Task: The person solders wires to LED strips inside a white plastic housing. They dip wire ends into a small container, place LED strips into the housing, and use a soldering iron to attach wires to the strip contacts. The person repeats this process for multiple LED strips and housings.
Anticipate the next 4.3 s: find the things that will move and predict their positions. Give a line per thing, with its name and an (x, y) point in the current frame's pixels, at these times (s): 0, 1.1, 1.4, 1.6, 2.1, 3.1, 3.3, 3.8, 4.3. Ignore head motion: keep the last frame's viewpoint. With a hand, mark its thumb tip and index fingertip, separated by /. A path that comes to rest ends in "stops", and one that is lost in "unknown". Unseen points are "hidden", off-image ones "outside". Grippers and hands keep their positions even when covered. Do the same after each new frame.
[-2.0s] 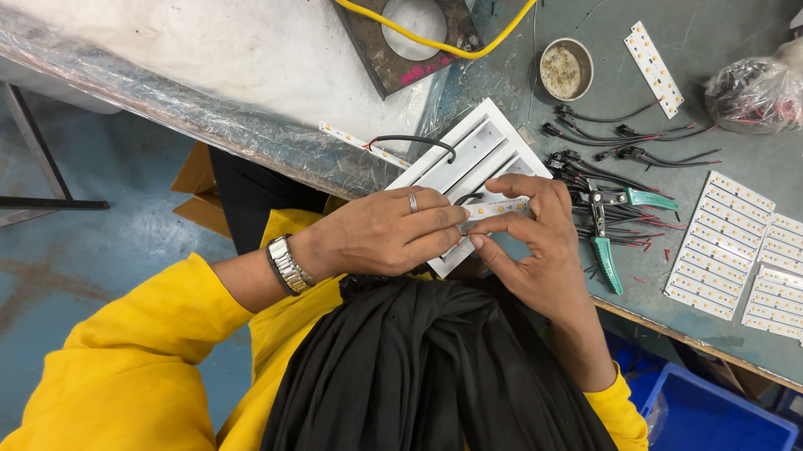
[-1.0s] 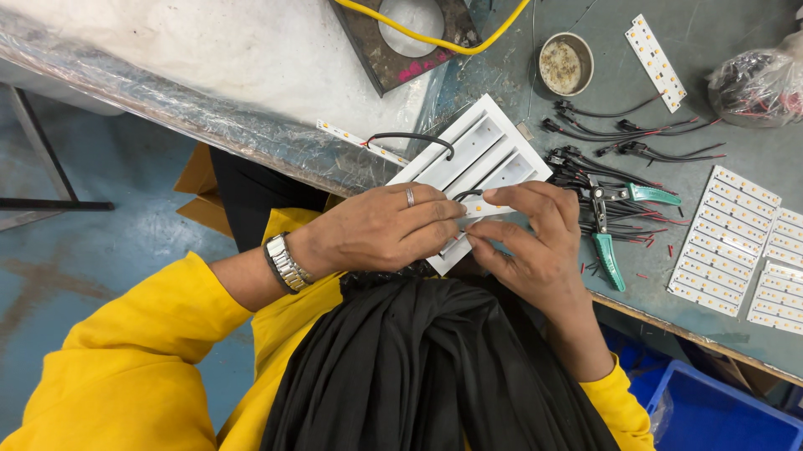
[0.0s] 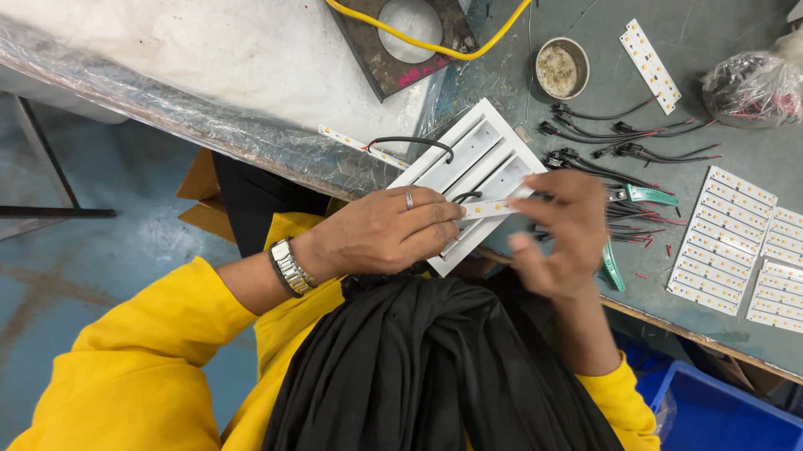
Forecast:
yellow and blue soldering iron: hidden hidden hidden (790, 15) (724, 222) (615, 296) (610, 295) (602, 301) (613, 308)
left hand: (441, 245)/(450, 227) (464, 244)/(461, 231) (460, 247)/(461, 232) (445, 246)/(458, 227) (431, 244)/(431, 230) stops

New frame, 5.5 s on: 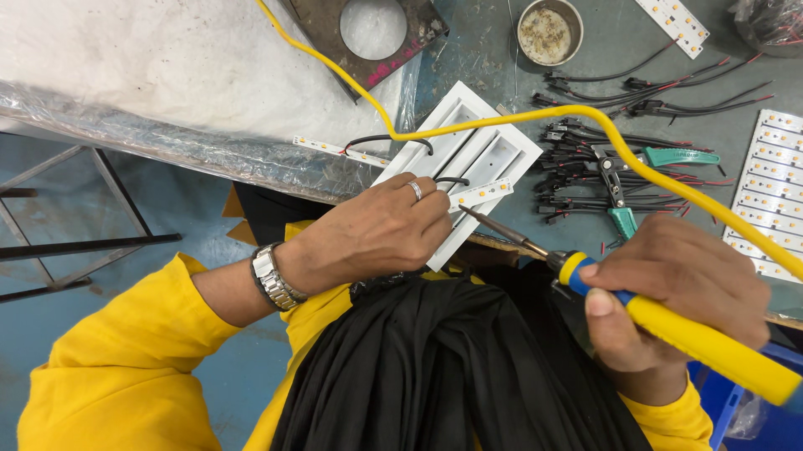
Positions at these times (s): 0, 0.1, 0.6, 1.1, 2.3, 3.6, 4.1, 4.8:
white LED strip: (453, 202) (454, 202) (451, 202) (451, 203) (457, 205) (493, 198) (492, 174) (505, 151)
yellow and blue soldering iron: (609, 288) (599, 288) (585, 296) (597, 293) (755, 194) outside stops
left hand: (427, 232)/(425, 225) (428, 232)/(426, 225) (423, 235)/(422, 226) (422, 234)/(424, 223) (435, 230)/(431, 222) (479, 208)/(479, 199) (479, 190)/(475, 182) (486, 154)/(491, 138)
right hand: (589, 277)/(600, 264) (580, 276)/(588, 265) (562, 284)/(571, 273) (571, 278)/(582, 268) (796, 198)/(779, 178) outside (475, 238)/(475, 234) (533, 83)/(529, 63)

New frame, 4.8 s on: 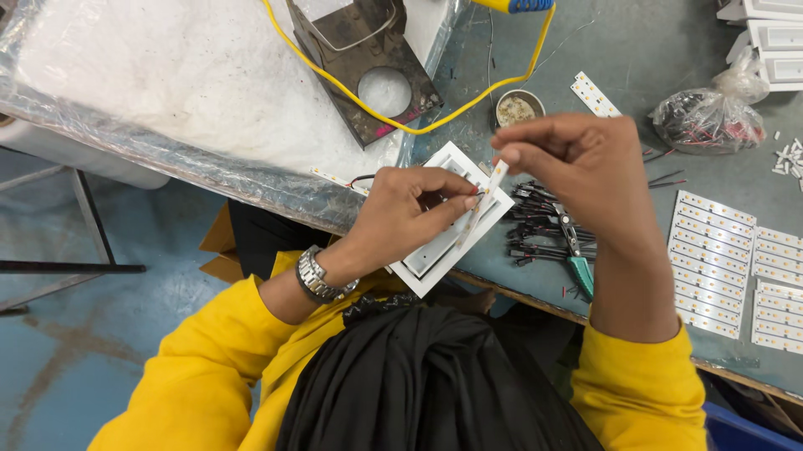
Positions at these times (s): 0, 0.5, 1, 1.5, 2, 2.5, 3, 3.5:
white LED strip: (483, 203) (451, 265) (444, 265) (447, 266) (448, 266) (447, 266) (437, 267) (433, 267)
left hand: (468, 204)/(472, 192) (441, 272)/(440, 265) (435, 272)/(430, 268) (436, 270)/(428, 262) (436, 274)/(430, 265) (434, 277)/(426, 269) (426, 274)/(426, 268) (426, 271)/(421, 264)
right hand: (507, 152)/(504, 136) (483, 266)/(491, 251) (465, 271)/(476, 259) (460, 272)/(468, 260) (463, 271)/(473, 257) (463, 272)/(474, 256) (462, 271)/(471, 259) (459, 272)/(470, 262)

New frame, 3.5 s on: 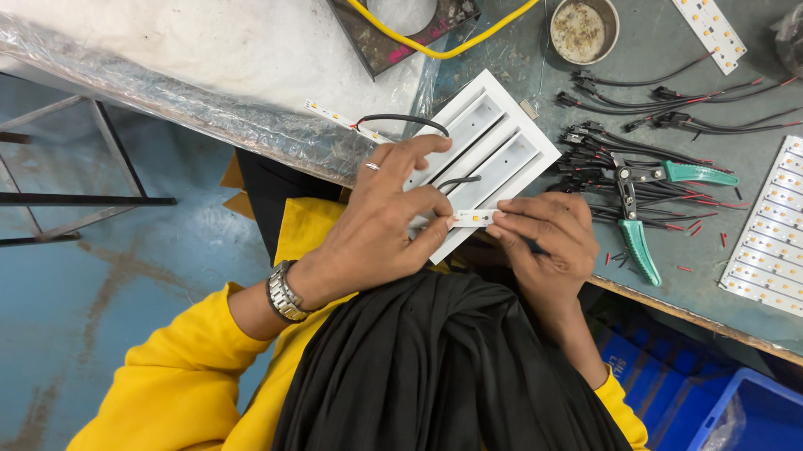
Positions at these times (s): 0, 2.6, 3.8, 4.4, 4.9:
yellow and blue soldering iron: hidden hidden (631, 280) (671, 281) (695, 44)
left hand: (448, 225)/(442, 217) (442, 227)/(434, 219) (437, 225)/(425, 217) (433, 222)/(424, 216) (449, 219)/(435, 212)

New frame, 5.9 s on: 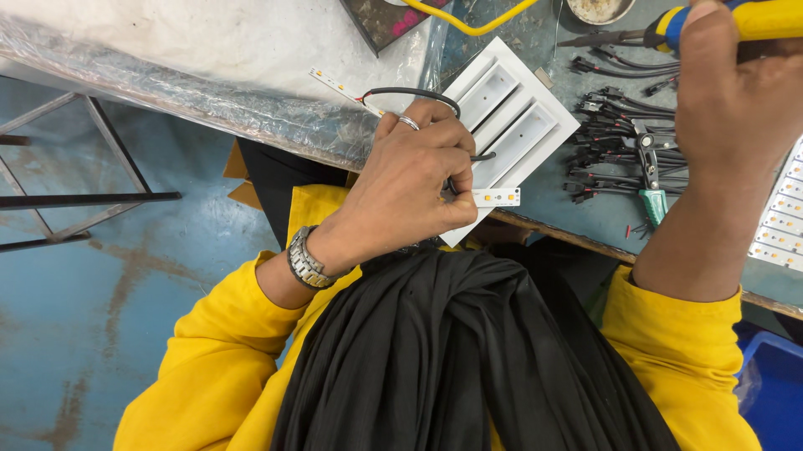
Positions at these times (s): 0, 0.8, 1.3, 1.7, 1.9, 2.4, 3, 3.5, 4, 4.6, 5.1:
white LED strip: (478, 198) (476, 196) (475, 195) (476, 196) (477, 195) (477, 198) (471, 200) (468, 201) (464, 200) (460, 199) (457, 200)
yellow and blue soldering iron: (718, 24) (702, 46) (704, 47) (732, 63) outside (686, 237) (713, 247) (701, 252) (719, 267) (711, 264) (745, 264)
left hand: (462, 201)/(451, 198) (461, 199)/(451, 195) (459, 200)/(449, 196) (461, 201)/(451, 197) (461, 202)/(450, 197) (460, 202)/(449, 199) (454, 203)/(442, 197) (448, 202)/(440, 199) (445, 202)/(437, 197) (441, 199)/(433, 194) (439, 198)/(430, 194)
right hand: (703, 36)/(699, 49) (694, 58)/(693, 48) (698, 57)/(695, 47) (741, 65)/(727, 58) outside/(789, 128) (658, 227)/(676, 209) (645, 236)/(671, 221) (605, 244)/(616, 227) (599, 260)/(609, 241) (585, 249)/(594, 238) (602, 250)/(611, 237)

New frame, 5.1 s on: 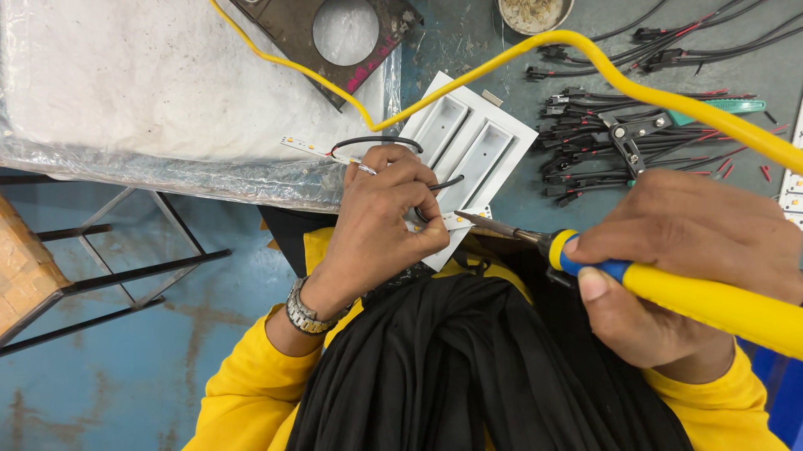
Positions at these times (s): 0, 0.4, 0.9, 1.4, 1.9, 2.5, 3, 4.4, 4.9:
white plastic housing: (455, 157) (455, 157) (455, 157) (455, 157) (455, 157) (419, 189) outside hidden hidden
white LED strip: (449, 220) (450, 221) (477, 215) (475, 233) (475, 233) (415, 239) outside hidden hidden
yellow and blue soldering iron: (617, 269) (634, 266) outside outside outside stops
left hand: (433, 221)/(423, 220) (435, 223)/(425, 220) (469, 215)/(454, 213) (474, 265)/(437, 168) (413, 225)/(368, 195) (314, 190)/(287, 171) (453, 200)/(442, 180) (449, 223)/(452, 200) (443, 212)/(451, 191)
right hand: (574, 254)/(582, 238) (617, 261)/(624, 233) outside outside (549, 160)/(441, 107) (477, 213)/(382, 144) outside unknown

